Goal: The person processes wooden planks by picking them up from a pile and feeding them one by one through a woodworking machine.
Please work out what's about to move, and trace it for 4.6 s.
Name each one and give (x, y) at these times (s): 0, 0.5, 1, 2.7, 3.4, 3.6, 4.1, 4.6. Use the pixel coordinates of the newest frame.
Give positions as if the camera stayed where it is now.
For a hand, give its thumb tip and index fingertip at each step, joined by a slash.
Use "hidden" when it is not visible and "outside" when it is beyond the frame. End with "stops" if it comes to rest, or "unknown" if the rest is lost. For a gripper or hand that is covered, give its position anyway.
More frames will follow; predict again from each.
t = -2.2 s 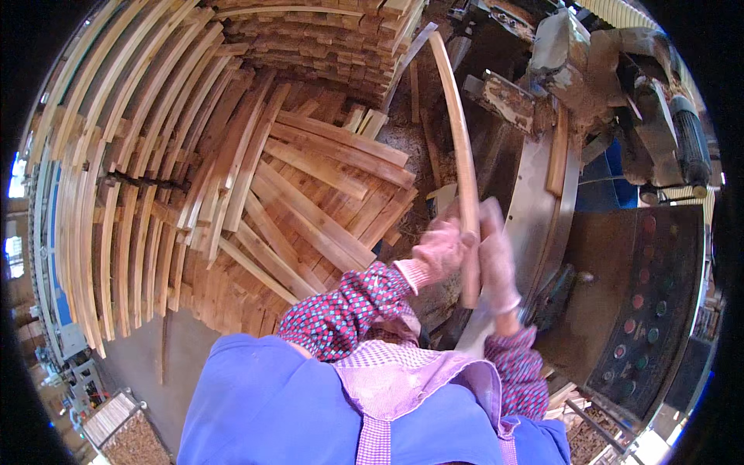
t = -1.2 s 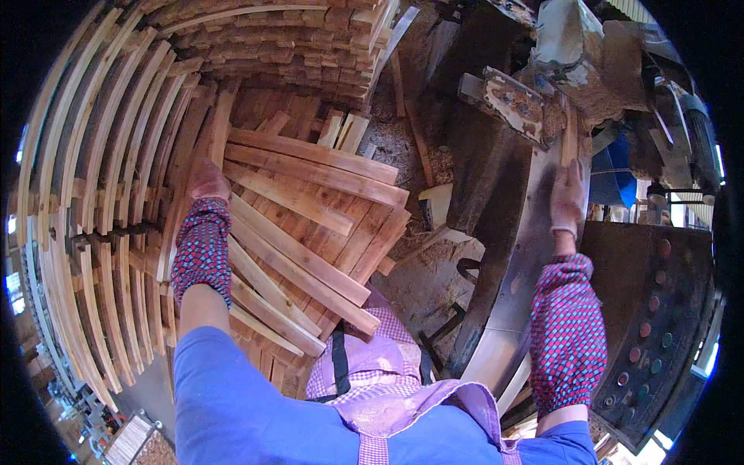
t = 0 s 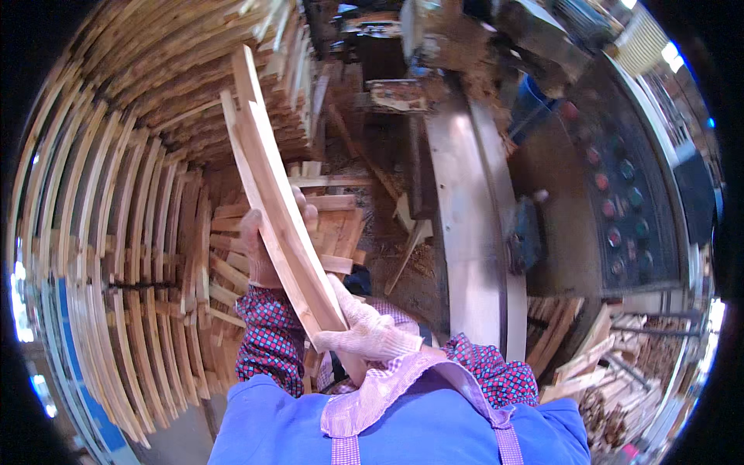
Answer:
wooden plank: (285, 227) (441, 224) (457, 185) hidden hidden hidden hidden hidden
wooden plank: (267, 221) (361, 164) (379, 192) (417, 83) hidden hidden hidden hidden
wooden plank: (270, 169) (395, 125) (402, 123) (302, 136) (429, 91) (412, 77) hidden hidden
wooden plank: (314, 181) (314, 181) (314, 181) (314, 181) (286, 176) (287, 151) (366, 172) (446, 123)
left hand: (252, 211)/(286, 182) (375, 139)/(392, 139) (385, 185)/(394, 170) (355, 161)/(359, 156) (288, 180)/(283, 183) (283, 151)/(285, 154) (223, 218)/(207, 203) (186, 259)/(180, 249)
right hand: (320, 334)/(331, 278) (427, 281)/(454, 252) (451, 272)/(458, 246) (397, 190)/(403, 163) (456, 129)/(463, 112) (435, 105)/(442, 89) (410, 274)/(421, 233) (468, 175)/(475, 156)

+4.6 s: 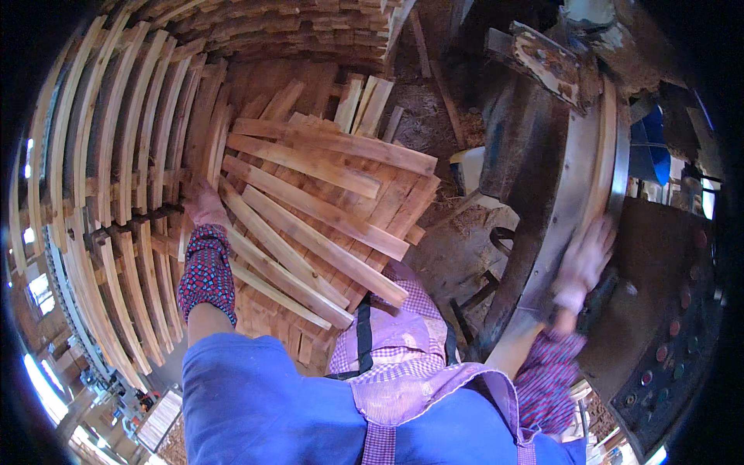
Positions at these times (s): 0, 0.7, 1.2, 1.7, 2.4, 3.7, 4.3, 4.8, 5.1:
wooden plank: (213, 174) (480, 261) (621, 191) (614, 137) hidden hidden hidden hidden hidden
wooden plank: (201, 180) (443, 204) (515, 190) (509, 202) (598, 131) hidden hidden hidden hidden
wooden plank: hidden hidden hidden hidden (192, 174) (585, 225) (617, 117) hidden hidden
wooden plank: hidden hidden hidden hidden (188, 181) (436, 258) (501, 269) (591, 146) (593, 122)
wooden plank: hidden hidden hidden hidden (197, 173) (411, 247) (465, 179) (493, 157) (421, 148)
left hand: (206, 202)/(198, 188) (416, 244)/(433, 226) (457, 256)/(459, 235) (494, 285)/(503, 246) (188, 219)/(177, 203) (417, 329)/(418, 287) (470, 308)/(469, 272) (479, 307)/(476, 263) (465, 279)/(446, 221)
right hand: (581, 223)/(598, 208) (432, 349)/(481, 304) (559, 240)/(579, 224) (486, 288)/(525, 238) (589, 198)/(601, 185) (522, 286)/(543, 270) (442, 360)/(487, 317) (571, 210)/(587, 194) (537, 215)/(537, 178)

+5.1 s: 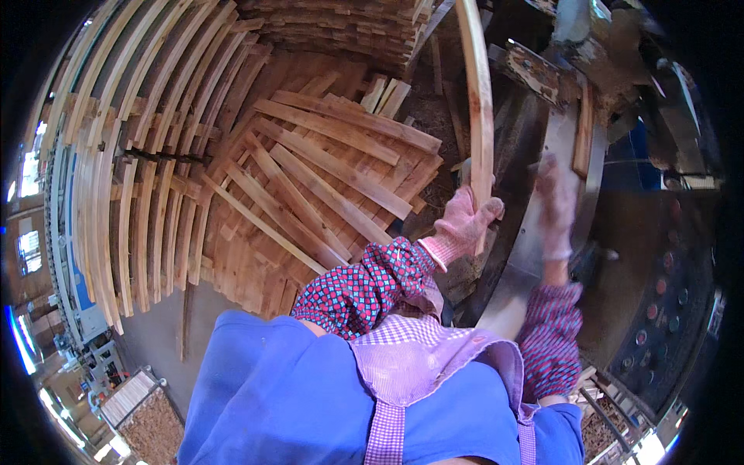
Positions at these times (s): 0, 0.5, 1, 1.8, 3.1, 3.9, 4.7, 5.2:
wooden plank: (480, 122) (539, 250) (584, 131) hidden hidden hidden hidden hidden
thin wooden plank: (262, 226) (267, 219) (281, 229) (550, 250) hidden hidden hidden hidden
wooden plank: (282, 219) (291, 214) (271, 214) (490, 205) (565, 184) (597, 90) hidden hidden
wooden plank: (293, 198) (293, 198) (293, 198) (293, 198) (282, 190) (530, 231) (595, 106) hidden
wooden plank: (329, 195) (329, 195) (329, 195) (329, 195) (329, 195) (329, 187) (420, 132) (573, 174)
wooden plank: (334, 166) (334, 166) (334, 166) (334, 166) (334, 166) (334, 166) (334, 166) (319, 160)
left hand: (502, 205)/(487, 177) (308, 212)/(272, 217) (290, 224)/(279, 224) (466, 222)/(466, 201) (303, 206)/(289, 204) (357, 180)/(323, 180) (434, 193)/(421, 155) (346, 159)/(311, 163)
right hand: (545, 182)/(546, 162) (486, 328)/(512, 316) (572, 155)/(583, 144) (469, 338)/(501, 318) (535, 246)/(556, 231) (468, 323)/(496, 308) (449, 250)/(473, 205) (539, 241)/(557, 227)

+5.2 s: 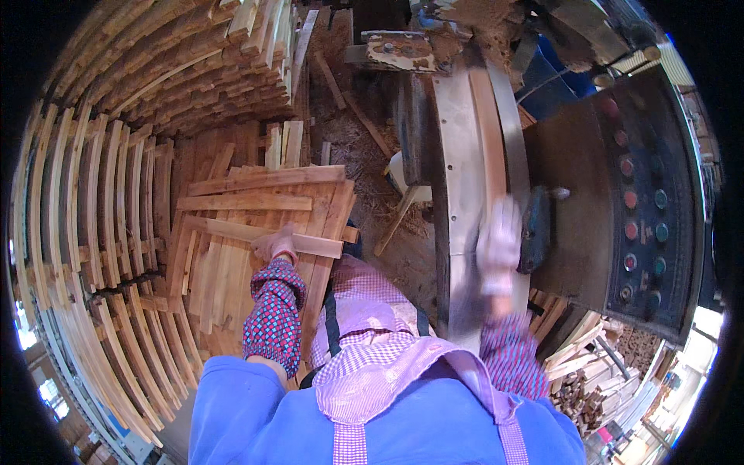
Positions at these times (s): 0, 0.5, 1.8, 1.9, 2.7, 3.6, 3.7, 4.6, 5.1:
wooden plank: (491, 151) (477, 67) hidden hidden hidden hidden hidden hidden hidden
wooden plank: (265, 236) (269, 227) (474, 53) hidden hidden hidden hidden hidden hidden
wooden plank: (244, 202) (244, 202) (374, 178) (434, 191) (482, 67) hidden hidden hidden hidden
wooden plank: (267, 179) (267, 179) (267, 179) (267, 179) (299, 204) (486, 85) (481, 75) hidden hidden
wooden plank: hidden hidden hidden hidden hidden (325, 224) (294, 215) (489, 196) (474, 88)
wooden plank: hidden hidden hidden hidden hidden (316, 221) (285, 212) (398, 204) (350, 181)
left hand: (287, 224)/(260, 239) (324, 243)/(311, 226) (364, 229)/(341, 192) (339, 197)/(311, 176) (304, 213)/(300, 197) (314, 283)/(296, 243) (300, 277)/(280, 235) (428, 219)/(412, 191) (381, 181)/(360, 166)
right hand: (489, 222)/(501, 202) (383, 255)/(375, 202) (420, 310)/(439, 265) (440, 320)/(464, 285) (392, 220)/(392, 178) (488, 108)/(491, 92) (474, 101)/(477, 88) (481, 267)/(500, 246) (444, 182)/(440, 150)

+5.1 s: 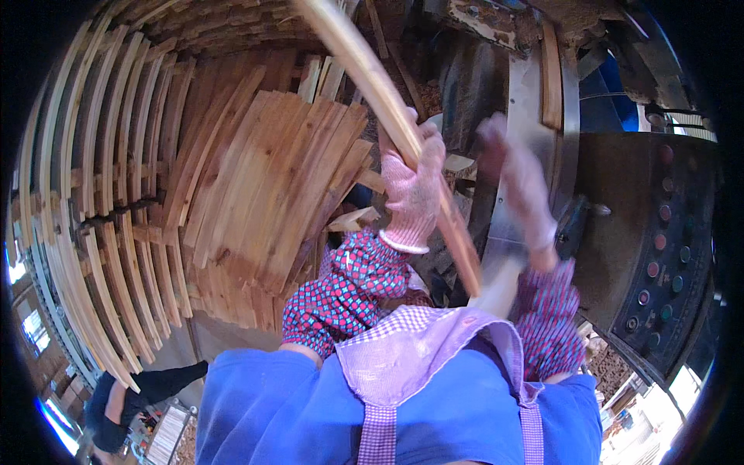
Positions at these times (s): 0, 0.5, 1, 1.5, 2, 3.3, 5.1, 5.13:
wooden plank: (401, 134) (519, 198) (562, 72) hidden hidden hidden hidden hidden
wooden plank: (352, 220) (350, 218) (388, 260) (442, 298) (499, 213) hidden hidden hidden
wooden plank: hidden hidden hidden hidden hidden (287, 248) (549, 125) (547, 102)
left hand: (438, 142)/(414, 120) (326, 217)/(352, 220) (376, 226)/(398, 231) (447, 265)/(458, 275) (397, 196)/(400, 186) (379, 231)/(381, 221) (265, 282)/(248, 276) (266, 286)/(249, 278)
right hand: (497, 159)/(499, 126) (490, 280)/(516, 263) (541, 91)/(543, 74) (470, 284)/(457, 265) (468, 297)/(504, 263) (407, 241)/(386, 213) (522, 183)/(542, 163) (527, 159)/(545, 140)

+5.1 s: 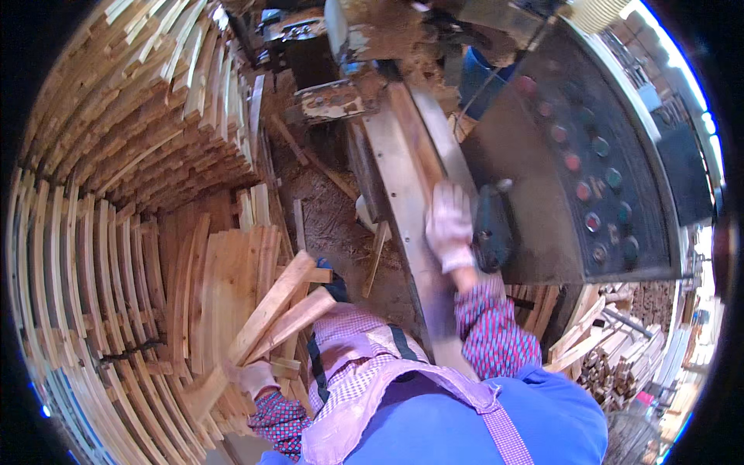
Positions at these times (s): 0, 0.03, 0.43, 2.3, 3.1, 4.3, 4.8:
wooden plank: (418, 145) (415, 128) (370, 85) hidden hidden hidden hidden
wooden plank: (253, 331) (255, 324) (284, 272) hidden hidden hidden hidden
wooden plank: (273, 337) (276, 333) (285, 285) hidden hidden hidden hidden
wooden plank: hidden hidden hidden (266, 302) (216, 354) (357, 126) hidden
wooden plank: hidden hidden hidden (287, 298) (218, 336) (280, 253) (415, 219)
left hand: (237, 345)/(223, 342) (238, 347)/(223, 343) (258, 263)/(262, 253) (275, 289)/(274, 286) (234, 325)/(240, 322) (289, 247)/(299, 240) (242, 295)/(251, 287)
right hand: (429, 206)/(440, 182) (428, 185)/(439, 162) (350, 251)/(325, 205) (342, 184)/(339, 155) (288, 323)/(269, 305) (355, 271)/(348, 231) (427, 298)/(438, 275)

